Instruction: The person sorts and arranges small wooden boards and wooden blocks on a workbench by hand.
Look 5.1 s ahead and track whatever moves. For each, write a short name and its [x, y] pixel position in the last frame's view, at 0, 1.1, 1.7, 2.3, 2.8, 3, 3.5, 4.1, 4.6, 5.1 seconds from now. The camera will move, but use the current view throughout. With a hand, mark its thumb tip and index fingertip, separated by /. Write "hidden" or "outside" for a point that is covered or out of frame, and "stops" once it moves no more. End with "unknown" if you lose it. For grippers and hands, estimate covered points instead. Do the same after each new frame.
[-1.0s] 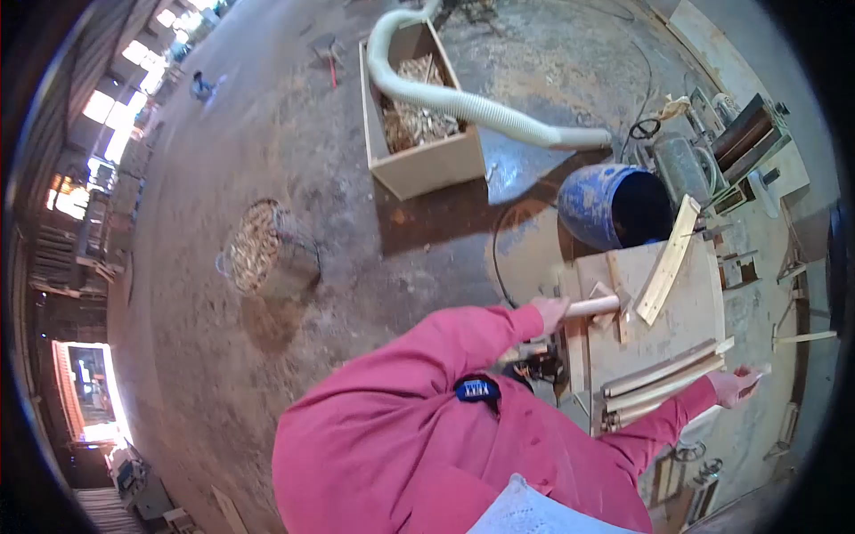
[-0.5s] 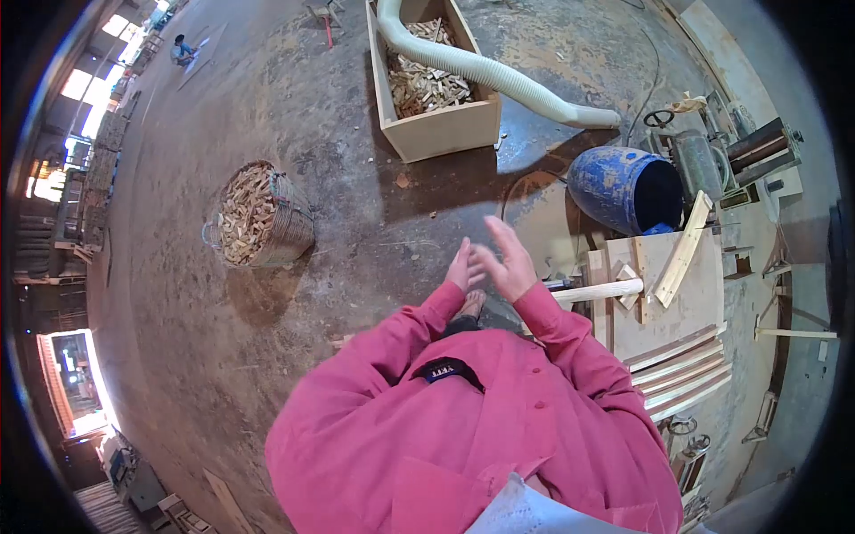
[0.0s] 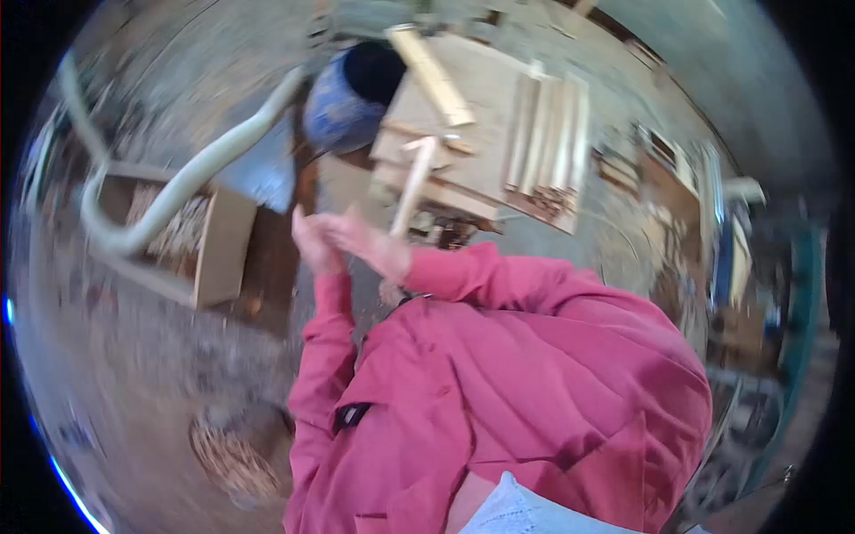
wooden sliding saw table with handle and angled fence: [448, 133] [468, 122] [457, 125] [455, 121] [456, 124] [456, 120] [454, 116] [455, 121] [456, 118] [454, 114]
narrow curved wooden slat: hidden [465, 77] [440, 70] [442, 64] [454, 67] [453, 66] [438, 58] [440, 59] [449, 63] [438, 59]
left hand: [316, 228]/[344, 215] [423, 199]/[404, 203] [426, 188]/[405, 198] [427, 181]/[408, 187] stops
right hand: [343, 220]/[315, 222] [484, 118]/[485, 105] [454, 98]/[459, 92] [455, 93]/[460, 85] [465, 94]/[467, 88] [470, 100]/[473, 93] [453, 81]/[454, 81] [454, 78]/[453, 76] [462, 92]/[466, 90] [454, 80]/[455, 77]

